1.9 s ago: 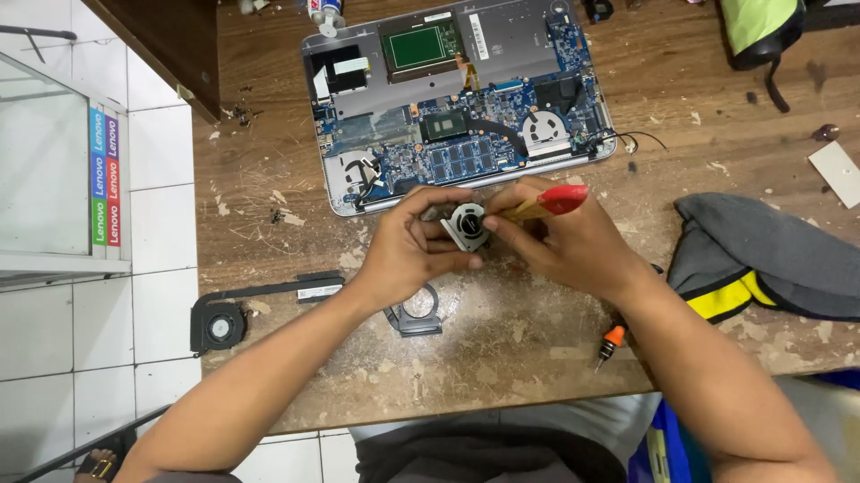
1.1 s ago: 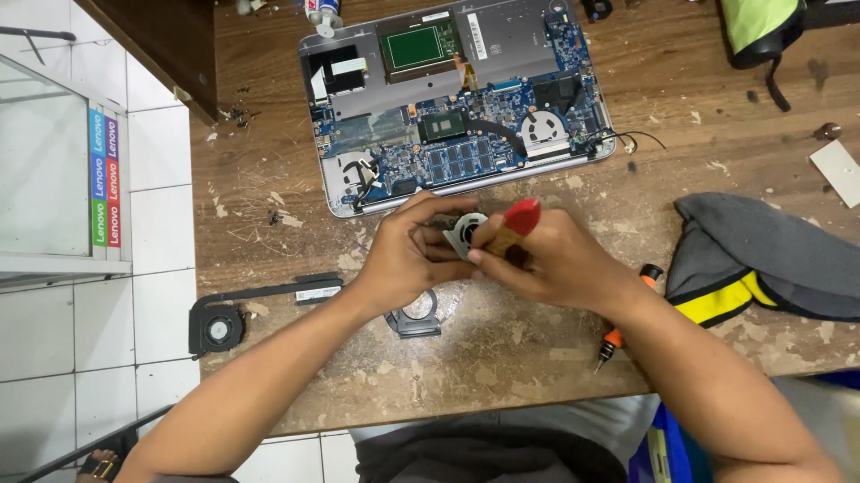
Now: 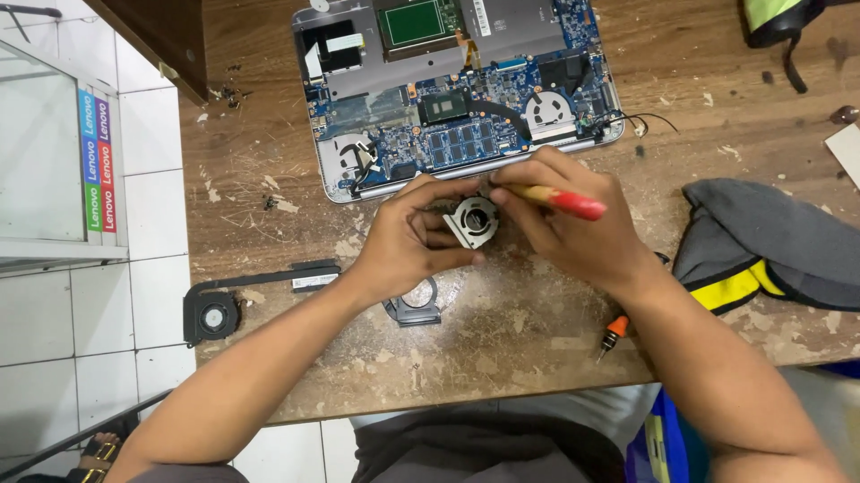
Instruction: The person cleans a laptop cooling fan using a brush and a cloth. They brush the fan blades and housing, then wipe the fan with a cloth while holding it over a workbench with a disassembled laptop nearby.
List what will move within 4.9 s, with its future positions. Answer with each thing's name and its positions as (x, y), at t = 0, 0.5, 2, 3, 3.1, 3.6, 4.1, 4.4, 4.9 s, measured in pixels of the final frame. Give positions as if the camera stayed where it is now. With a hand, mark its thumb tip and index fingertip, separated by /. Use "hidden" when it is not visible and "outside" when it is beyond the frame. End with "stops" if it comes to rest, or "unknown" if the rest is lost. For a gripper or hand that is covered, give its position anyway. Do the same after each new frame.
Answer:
small silver laptop cooling fan: (473, 221) (467, 219) (473, 227) (486, 225) (506, 218) (509, 218) (417, 227) stops
wooden brush with red tip: (542, 196) (551, 198) (554, 246) (534, 183) stops
gray and yellow cloth: (769, 250) (769, 250) (769, 250) (732, 324) (725, 346) (712, 335) (713, 322) (701, 311) (642, 270)
orange and black screwdriver: (621, 321) (621, 321) (621, 321) (621, 321) (621, 321) (621, 321) (576, 313) (607, 265) (605, 179)
left hand: (483, 260)/(476, 182) (484, 258)/(477, 180) (482, 238)/(480, 181) (490, 212)/(479, 216) (514, 203)/(503, 208) (522, 210)/(507, 212) (421, 223)/(403, 218) (421, 220)/(404, 218) (432, 216)/(423, 212)
right hand: (499, 191)/(497, 184) (487, 216)/(480, 210) (585, 276)/(571, 246) (705, 275)/(681, 273) (668, 309)/(646, 317) (688, 280)/(674, 275) (614, 330)/(580, 286) (605, 275)/(593, 255) (603, 205)/(617, 181)

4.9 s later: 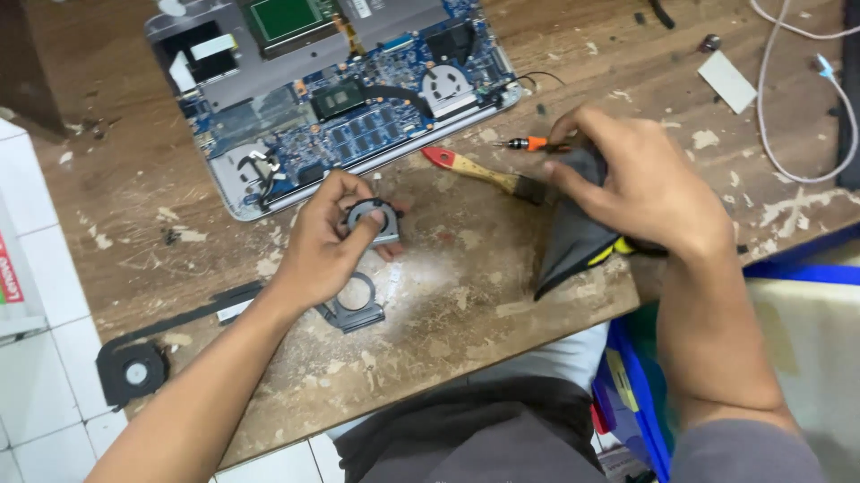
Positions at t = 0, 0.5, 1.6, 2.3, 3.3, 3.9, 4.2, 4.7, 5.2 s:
small silver laptop cooling fan: (372, 223) (378, 227) (381, 236) stops
gray and yellow cloth: (598, 225) (571, 252) (489, 238) (491, 233) (494, 228) (493, 230) (493, 228) (497, 225) (491, 230)
orange and black screwdriver: (548, 144) (559, 119) stops
left hand: (384, 212)/(374, 210) (392, 216)/(384, 203) (387, 268)/(381, 221) (385, 266)/(382, 225) (391, 268)/(379, 231) stops
right hand: (551, 170)/(560, 143) (489, 224)/(496, 203) (408, 235)/(399, 226) (406, 232)/(403, 223) (408, 239)/(399, 237) (408, 238)/(409, 237) (405, 237)/(409, 239) (418, 248)/(405, 250) (414, 253)/(415, 255)

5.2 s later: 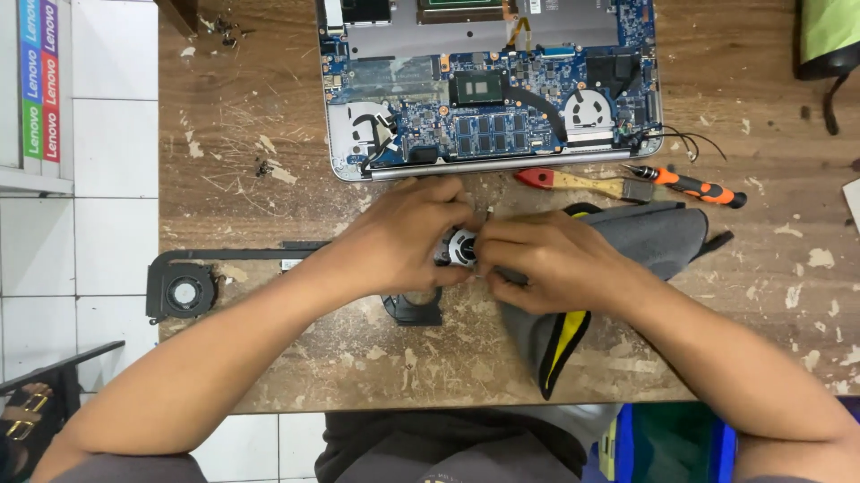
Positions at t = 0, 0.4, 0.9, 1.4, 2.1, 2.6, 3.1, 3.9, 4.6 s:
small silver laptop cooling fan: (461, 247) (466, 249) (465, 251) (465, 251) (467, 254) (463, 250) (470, 258) stops
gray and yellow cloth: (586, 278) (586, 279) (587, 278) (584, 279) (589, 280) (578, 287) (605, 280) (603, 289) (597, 288)
left hand: (468, 277)/(466, 236) (463, 280)/(466, 232) (463, 282)/(467, 230) (465, 280)/(466, 232) (471, 285)/(469, 233) (467, 287)/(471, 230) (475, 291)/(475, 220) (480, 294)/(480, 221) (482, 289)/(476, 240)
right hand: (491, 271)/(494, 273) (491, 259)/(493, 259) (497, 274)/(495, 275) (494, 272)/(497, 269) (498, 280)/(500, 283) (486, 277)/(485, 279) (519, 282)/(517, 275) (519, 255)/(510, 244) (493, 280)/(494, 267)

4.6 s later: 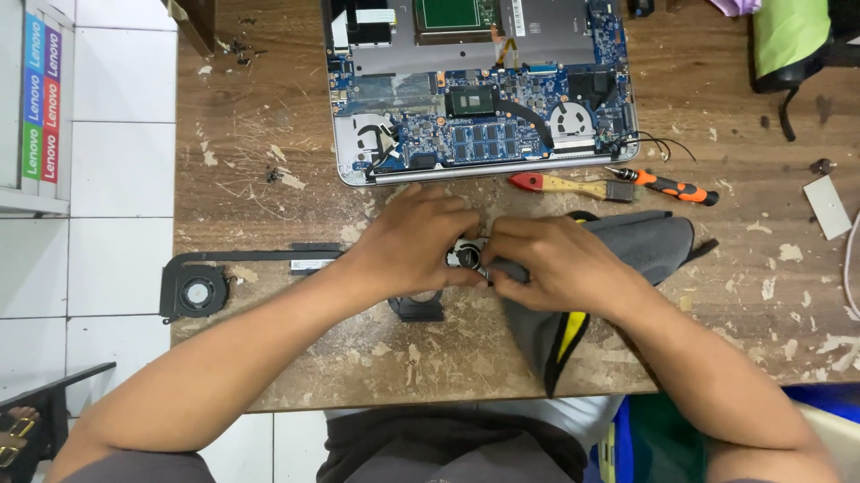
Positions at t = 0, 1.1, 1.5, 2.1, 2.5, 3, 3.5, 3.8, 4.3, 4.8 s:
right hand: (489, 276)/(489, 264) (490, 269)/(489, 259) (491, 252)/(493, 246) (490, 278)/(492, 268) (494, 254)/(496, 245) (495, 246)/(495, 239) (499, 243)/(496, 231) (512, 232)/(510, 218) (489, 266)/(488, 255) (483, 257)/(490, 247)

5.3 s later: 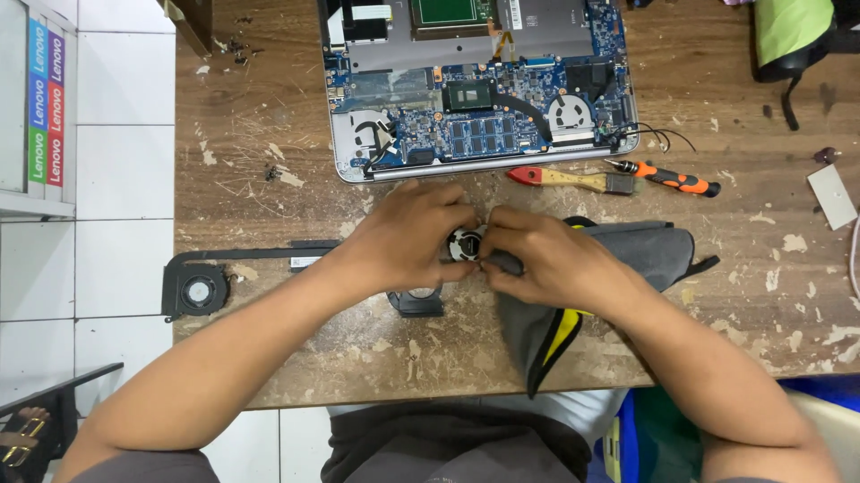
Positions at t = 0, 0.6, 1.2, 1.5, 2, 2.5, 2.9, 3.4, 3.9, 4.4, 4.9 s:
gray and yellow cloth: (578, 284) (578, 281) (578, 278) (580, 276) (580, 275) (583, 276) (585, 275) (590, 271) (583, 275) stops
right hand: (487, 274)/(492, 261) (488, 249)/(493, 242) (487, 241)/(496, 235) (487, 239)/(494, 229) (492, 238)/(496, 228) (493, 239)/(496, 231) (491, 236)/(498, 226) (494, 269)/(495, 261) (490, 245)/(489, 237) (499, 240)/(488, 227) (508, 245)/(497, 238)

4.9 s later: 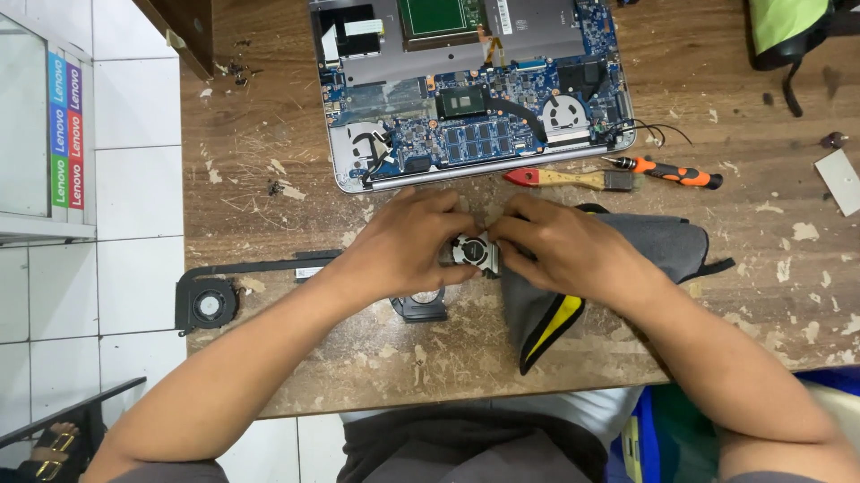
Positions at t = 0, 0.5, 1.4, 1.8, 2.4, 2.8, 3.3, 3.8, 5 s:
left hand: (473, 273)/(471, 241) (475, 274)/(472, 241) (473, 273)/(470, 240) (473, 274)/(472, 243) (475, 274)/(467, 244) (475, 276)/(470, 243) (474, 273)/(468, 243) (476, 275)/(470, 243) (459, 284)/(478, 239)
right hand: (506, 247)/(495, 240) (497, 250)/(495, 247) (497, 237)/(498, 226) (495, 264)/(494, 262) (497, 252)/(490, 238) (497, 269)/(488, 252) (493, 241)/(491, 226) (493, 249)/(491, 231) (513, 213)/(515, 196)

